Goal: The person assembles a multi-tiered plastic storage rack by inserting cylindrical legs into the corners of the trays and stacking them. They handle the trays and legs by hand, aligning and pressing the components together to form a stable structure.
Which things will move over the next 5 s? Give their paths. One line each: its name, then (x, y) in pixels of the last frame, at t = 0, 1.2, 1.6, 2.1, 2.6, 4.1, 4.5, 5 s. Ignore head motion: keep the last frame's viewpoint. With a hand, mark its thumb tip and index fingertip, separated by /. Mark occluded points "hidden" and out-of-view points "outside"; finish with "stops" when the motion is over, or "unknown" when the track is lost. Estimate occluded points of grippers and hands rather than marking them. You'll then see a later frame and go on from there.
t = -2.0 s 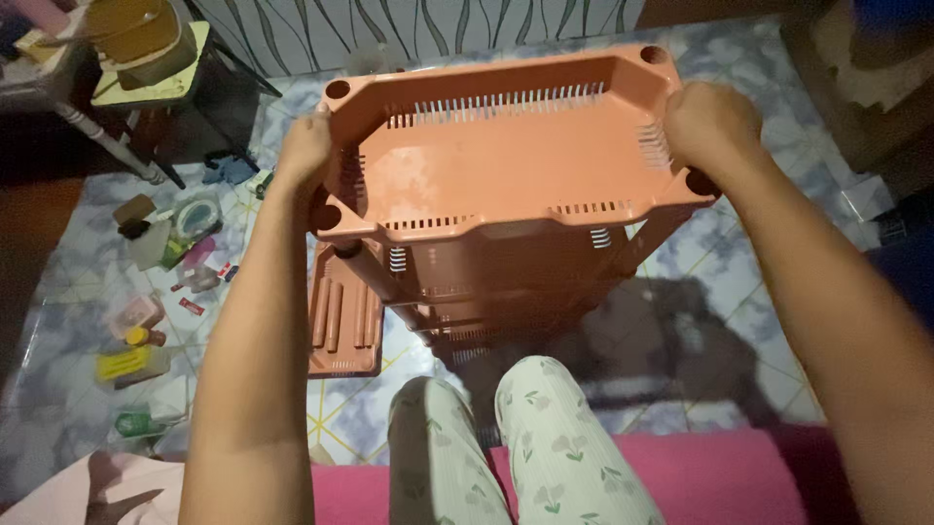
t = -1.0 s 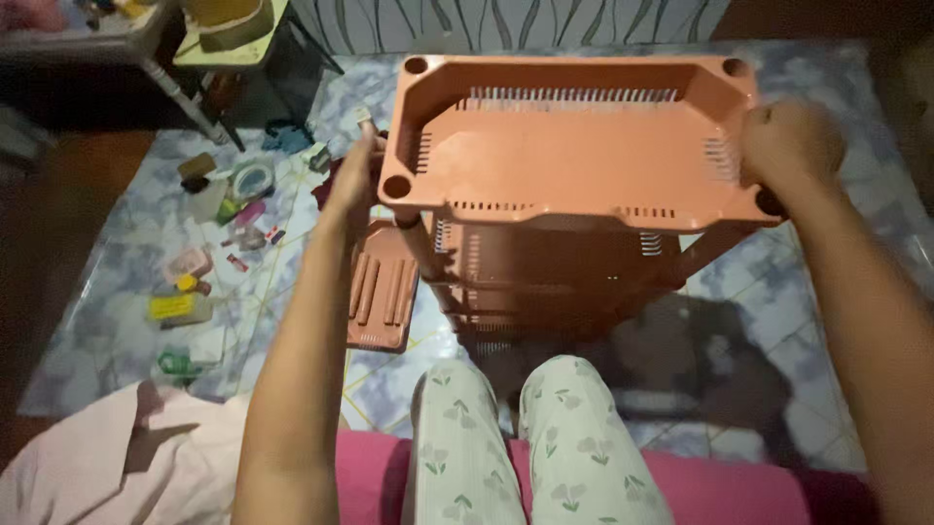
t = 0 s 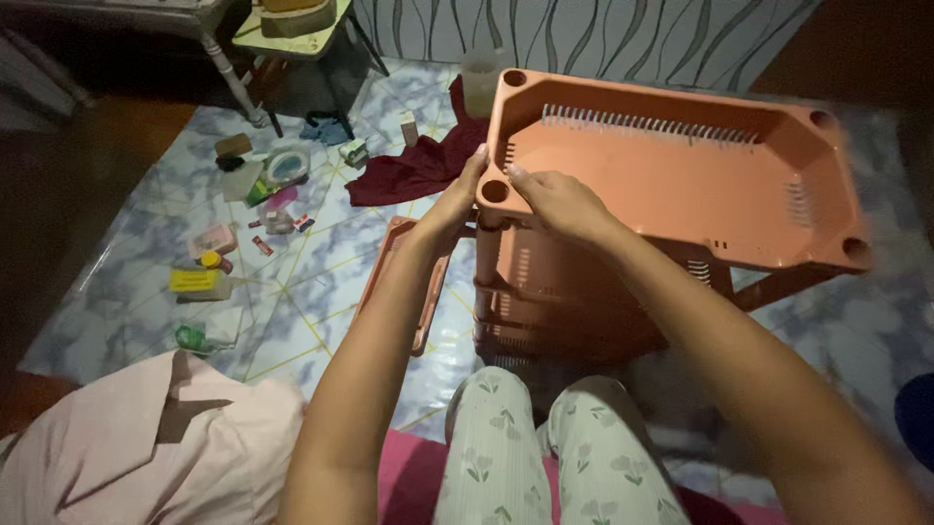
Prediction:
orange plastic tiered rack: (635, 219) (635, 211) (637, 211) (639, 219) (634, 219) (623, 239) (625, 231) (603, 229)
left hand: (482, 147)/(503, 169) (477, 158)/(490, 184) (480, 160)/(494, 183) (482, 178)/(499, 192) (480, 176)/(494, 193) (490, 105)/(493, 109) (493, 96)/(501, 112) (528, 84)/(502, 81)
right hand: (513, 167)/(528, 210) (512, 165)/(513, 189) (497, 174)/(516, 203) (501, 181)/(496, 193) (495, 186)/(495, 200) (547, 88)/(548, 93) (550, 79)/(551, 92) (734, 66)/(753, 70)

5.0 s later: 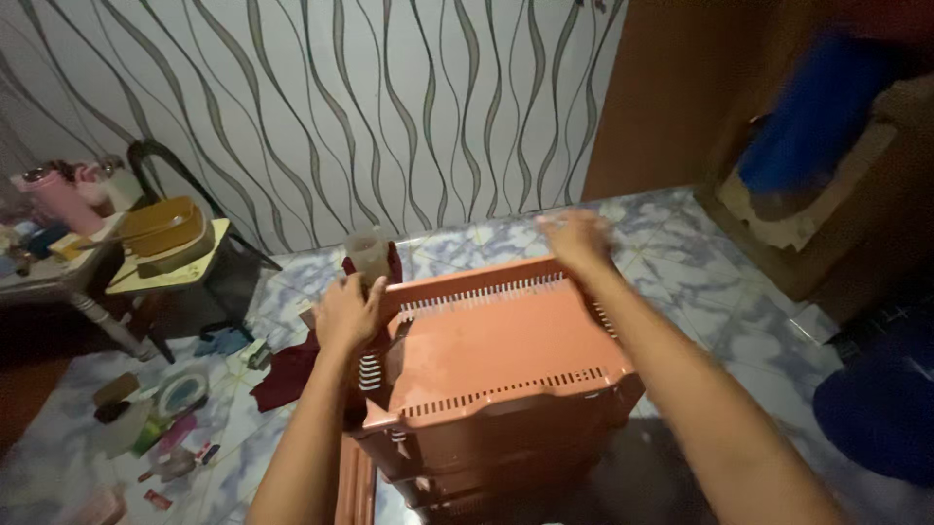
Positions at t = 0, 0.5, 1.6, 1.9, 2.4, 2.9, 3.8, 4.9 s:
orange plastic tiered rack: (493, 382) (496, 384) (489, 381) (487, 389) (493, 387) (508, 375) (533, 361) (487, 391)
left hand: (382, 282)/(362, 282) (403, 282)/(389, 288) (404, 284)/(389, 280) (402, 284)/(388, 284) (403, 285)/(389, 287) (375, 266)/(368, 266) (355, 290)/(350, 293) (302, 514)/(307, 519)
right hand: (538, 225)/(555, 222) (577, 247)/(585, 262) (582, 251)/(579, 258) (576, 251)/(576, 260) (577, 250)/(573, 266) (597, 247)/(605, 248) (474, 285)/(485, 255) (350, 439)/(351, 455)

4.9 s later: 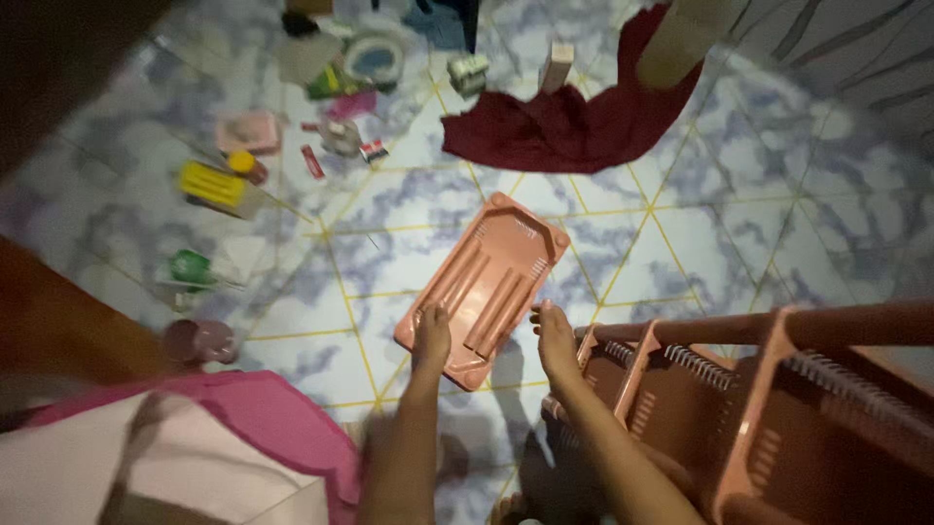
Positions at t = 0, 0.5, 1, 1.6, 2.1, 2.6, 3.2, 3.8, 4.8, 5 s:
orange plastic tray with capped corners: (483, 289) (484, 281) (490, 285) (503, 284) (495, 245) (581, 273) outside outside outside outside
orange cylindrical leg: (492, 308) (492, 308) (494, 308) (506, 302) (524, 267) (617, 309) outside outside outside outside
orange cylindrical leg: (466, 283) (466, 283) (466, 291) (495, 294) (494, 257) (540, 249) outside outside outside outside
orange cylindrical leg: (452, 277) (452, 277) (454, 283) (484, 288) (474, 246) (470, 225) outside outside outside outside
orange cylindrical leg: (505, 315) (505, 315) (508, 315) (524, 308) (543, 260) (643, 275) outside outside outside outside
left hand: (443, 305)/(440, 305) (451, 320)/(434, 311) (441, 316)/(416, 310) (452, 311)/(430, 330) (424, 282)/(401, 303) (420, 307)/(382, 321) outside outside outside outside
right hand: (549, 304)/(531, 309) (548, 313)/(529, 321) (549, 311)/(528, 319) (560, 310)/(534, 315) (567, 293)/(592, 291) (662, 323)/(688, 317) outside outside outside outside

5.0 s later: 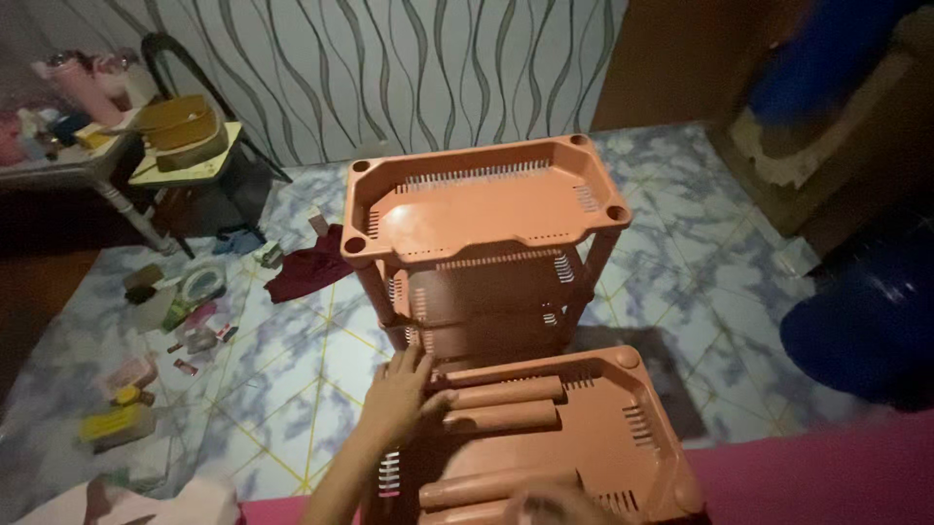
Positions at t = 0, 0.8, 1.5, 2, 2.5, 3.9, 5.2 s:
orange plastic tiered rack: (485, 245) (485, 245) (485, 245) (485, 245) (485, 245) (470, 231) (472, 229)
orange plastic tray with capped corners: (533, 445) (512, 434) stops
orange cylindrical leg: (496, 489) (506, 422) (505, 428) (515, 422) (539, 283) (338, 187) (337, 189)
orange cylindrical leg: (474, 515) (501, 450) stops
left hand: (456, 392)/(432, 355) (480, 438)/(468, 404) (478, 445)/(459, 414) (473, 428)/(457, 419) (459, 320)/(472, 322) (330, 240)/(350, 239) (315, 229)/(358, 228)
right hand: (527, 493)/(516, 479) (534, 428)/(527, 404) (545, 440)/(543, 412) (562, 419)/(554, 398) (614, 213)/(560, 259) (310, 107)/(300, 161) (303, 105)/(305, 175)

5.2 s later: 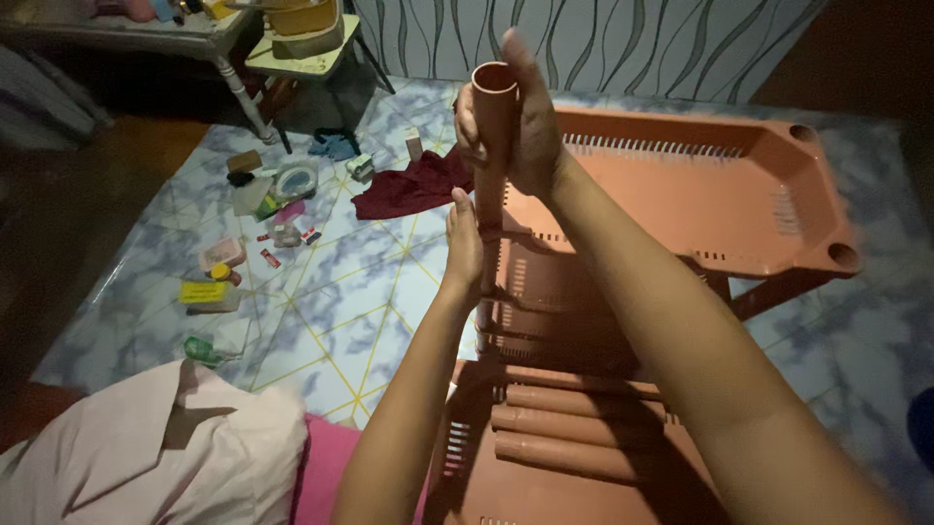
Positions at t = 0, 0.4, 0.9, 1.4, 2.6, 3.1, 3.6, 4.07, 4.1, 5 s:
orange cylindrical leg: (572, 427) (572, 427) (572, 427) (572, 427) (572, 427) (595, 428) (600, 427) (616, 428) (617, 429) (852, 333)
left hand: (455, 191)/(496, 195) (457, 193)/(481, 205) (456, 202)/(475, 200) (457, 204)/(468, 195) (568, 398)/(555, 388) (573, 425)/(560, 408) (582, 446)/(569, 422) (596, 448)/(583, 426) (598, 449)/(585, 428) (795, 317)/(773, 328)
right hand: (515, 42)/(481, 134) (505, 47)/(475, 129) (528, 393)/(528, 371) (568, 435)/(563, 415) (595, 447)/(584, 410) (601, 452)/(594, 420) (624, 479)/(623, 444) (642, 503)/(636, 467) (642, 503)/(636, 465) outside

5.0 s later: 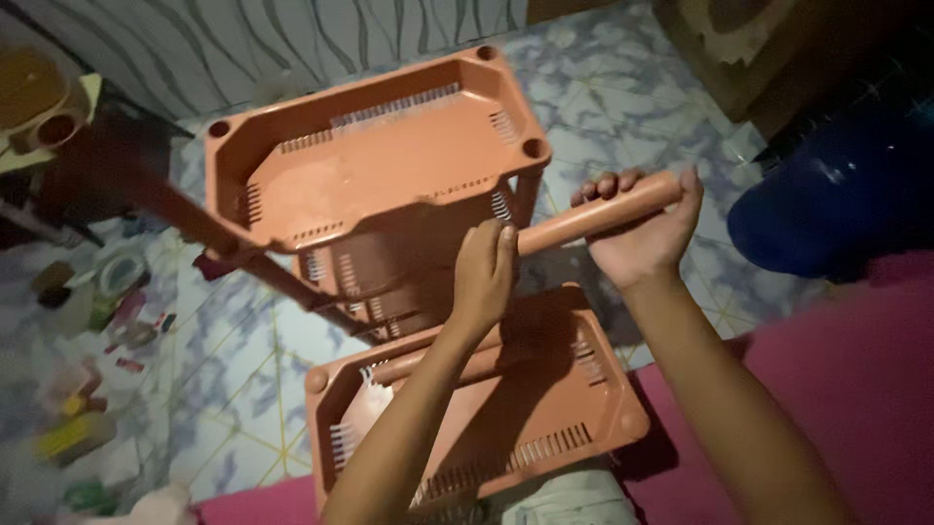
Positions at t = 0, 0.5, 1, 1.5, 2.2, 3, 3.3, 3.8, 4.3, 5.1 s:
orange plastic tiered rack: (387, 204) (387, 204) (387, 204) (372, 184) (373, 181) (371, 186) (379, 190) (376, 194) (376, 196) (388, 200)
orange cylindrical leg: (591, 216) (612, 71) (564, 62) (583, 50) (531, 68) (540, 72) (545, 77) (546, 85) (550, 86) (566, 97)
left hand: (510, 227)/(510, 241) (496, 140)/(493, 130) (493, 160)/(487, 163) (497, 164)/(492, 170) (494, 147)/(488, 168) (474, 149)/(471, 162) (442, 165)/(419, 174) (439, 172)/(419, 178) (443, 176)/(425, 165) (412, 384)/(396, 375)
right hand: (695, 168)/(634, 193) outside/(666, 25) outside/(600, 0) outside outside/(520, 50) outside/(534, 65) outside/(541, 67) outside/(540, 75) outside/(532, 42) (481, 361)/(488, 353)

